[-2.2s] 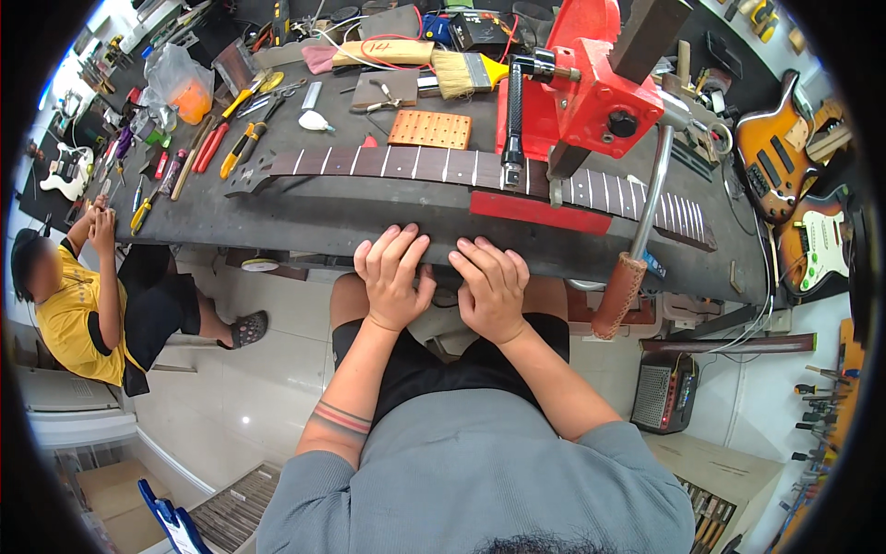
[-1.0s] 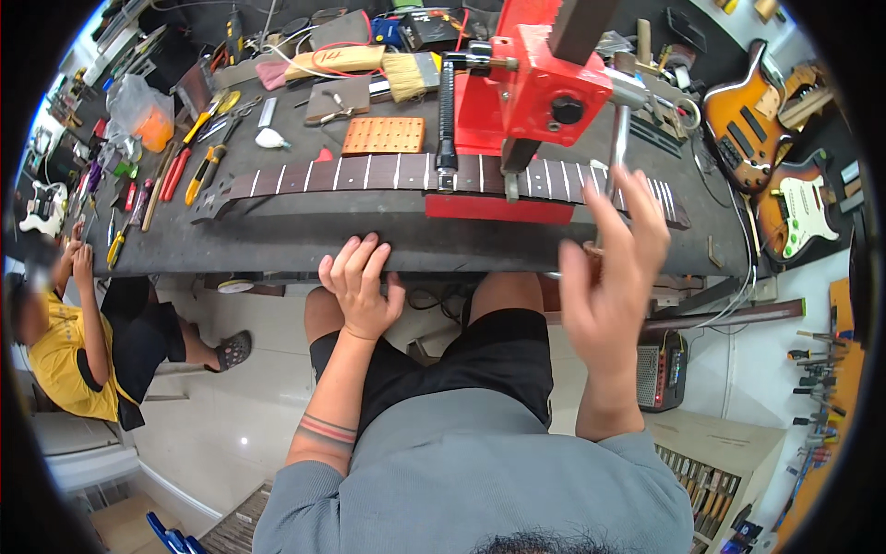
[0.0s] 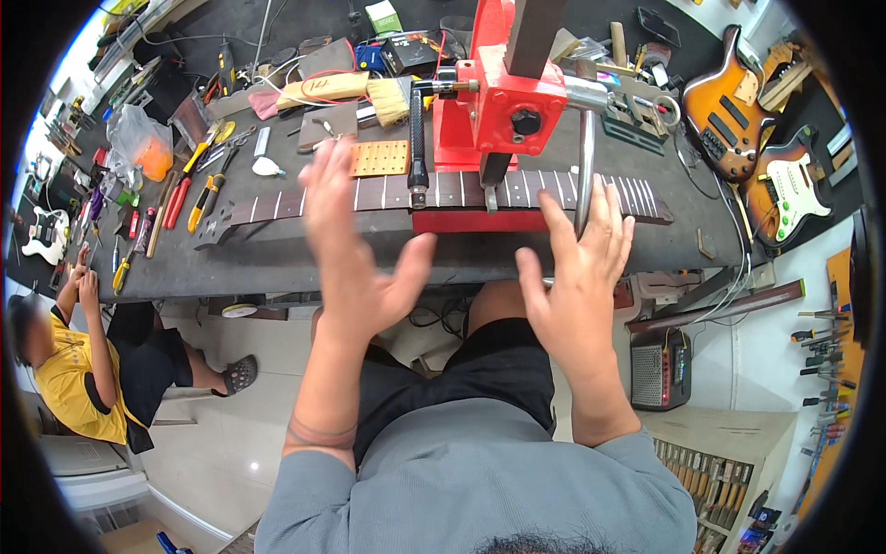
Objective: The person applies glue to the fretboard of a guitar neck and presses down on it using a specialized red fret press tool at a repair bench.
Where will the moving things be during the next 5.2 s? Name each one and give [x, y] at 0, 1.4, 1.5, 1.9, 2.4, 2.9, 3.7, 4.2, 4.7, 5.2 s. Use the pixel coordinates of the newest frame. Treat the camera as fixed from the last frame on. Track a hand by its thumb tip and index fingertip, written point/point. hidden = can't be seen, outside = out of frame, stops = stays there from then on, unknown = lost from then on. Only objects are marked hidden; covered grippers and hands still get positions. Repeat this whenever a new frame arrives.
left hand: [418, 226]/[358, 162] [457, 292]/[422, 140] [483, 268]/[450, 141] [497, 328]/[509, 266] [345, 298]/[331, 254] [479, 145]/[442, 17] outside/[564, 0] [398, 275]/[383, 240] [400, 288]/[396, 247] [356, 245]/[348, 205]
right hand: [533, 250]/[548, 198] [434, 332]/[442, 267] [514, 314]/[524, 244] [657, 268]/[685, 244] [445, 310]/[451, 260] [577, 239]/[585, 199] outside [449, 287]/[423, 255] [453, 287]/[432, 248] [448, 314]/[441, 261]

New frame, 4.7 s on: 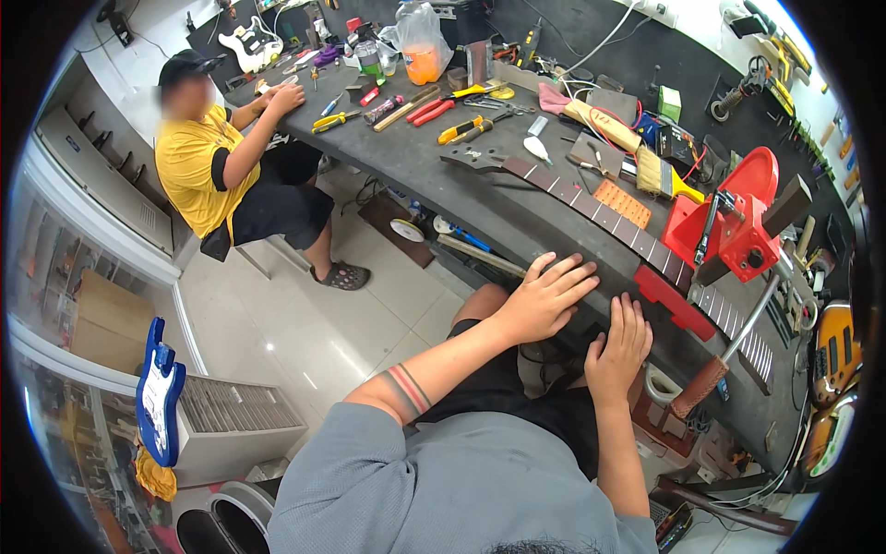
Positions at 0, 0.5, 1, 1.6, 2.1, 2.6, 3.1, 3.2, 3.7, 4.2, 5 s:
steel press lever with brown leather grip: [723, 360] [723, 360] [723, 360] [723, 360] [723, 360] [723, 360] [717, 357] [716, 360] [719, 370] [744, 364] [784, 299]
black ratchet handle of the press: [707, 230] [707, 230] [707, 230] [707, 230] [707, 230] [707, 230] [712, 207] [712, 203] [715, 184] [700, 218] [700, 218]
guitar neck with dark fretboard: [637, 240] [637, 240] [637, 240] [637, 240] [637, 240] [637, 240] [637, 240] [637, 240] [637, 240] [637, 240] [653, 250]
left hand: [571, 310]/[596, 279] [603, 255]/[621, 226] [559, 294]/[576, 245] [795, 169]/[775, 156] [648, 224]/[664, 168] [577, 323]/[601, 296] [696, 267]/[721, 233] [716, 259]/[733, 222] [740, 162]/[724, 178] [622, 263]/[669, 221] [601, 251]/[650, 221]
right hand: [605, 338]/[618, 299] [595, 353]/[623, 312] [700, 407]/[731, 386] [813, 243]/[792, 203] [633, 357]/[642, 304] [597, 355]/[622, 312] [700, 349]/[721, 342] [695, 353]/[721, 346] [696, 368]/[723, 356] [721, 394]/[720, 381] [767, 275]/[756, 269]

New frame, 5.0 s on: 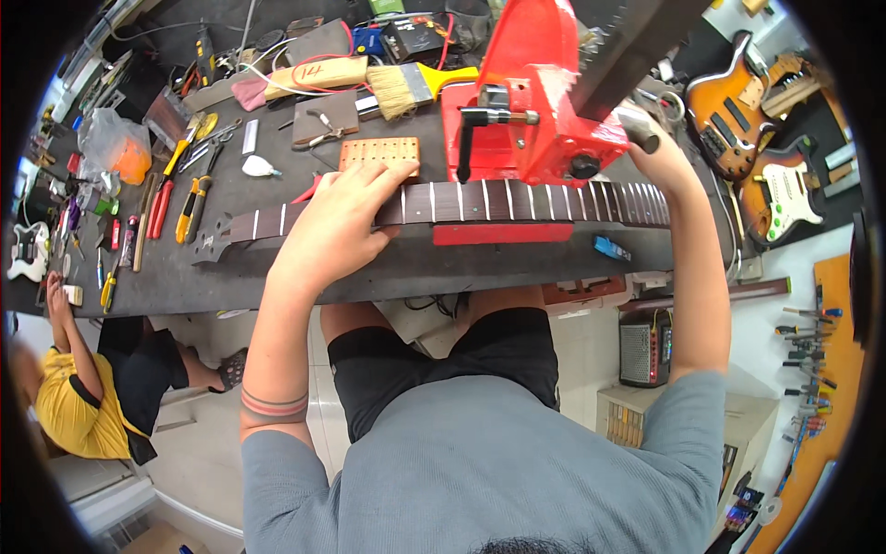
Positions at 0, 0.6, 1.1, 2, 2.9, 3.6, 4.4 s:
guitar neck with dark fretboard: [436, 202] [438, 203] [432, 207] [419, 205] [419, 203] [414, 206] [430, 202]
small white glue bottle: [257, 168] [257, 168] [257, 168] [257, 168] [257, 168] [243, 157] [432, 224]
left hand: [385, 230]/[415, 161] [413, 239]/[423, 177] [420, 253]/[420, 182] [407, 248]/[414, 181] [426, 234]/[426, 168] [246, 175]/[242, 150] [444, 241]/[423, 209]
right hand: [605, 118]/[586, 114] [564, 227]/[570, 181] [551, 231]/[561, 186] [555, 233]/[564, 186] [554, 227]/[556, 182] [553, 227]/[559, 186] [545, 229]/[559, 182]

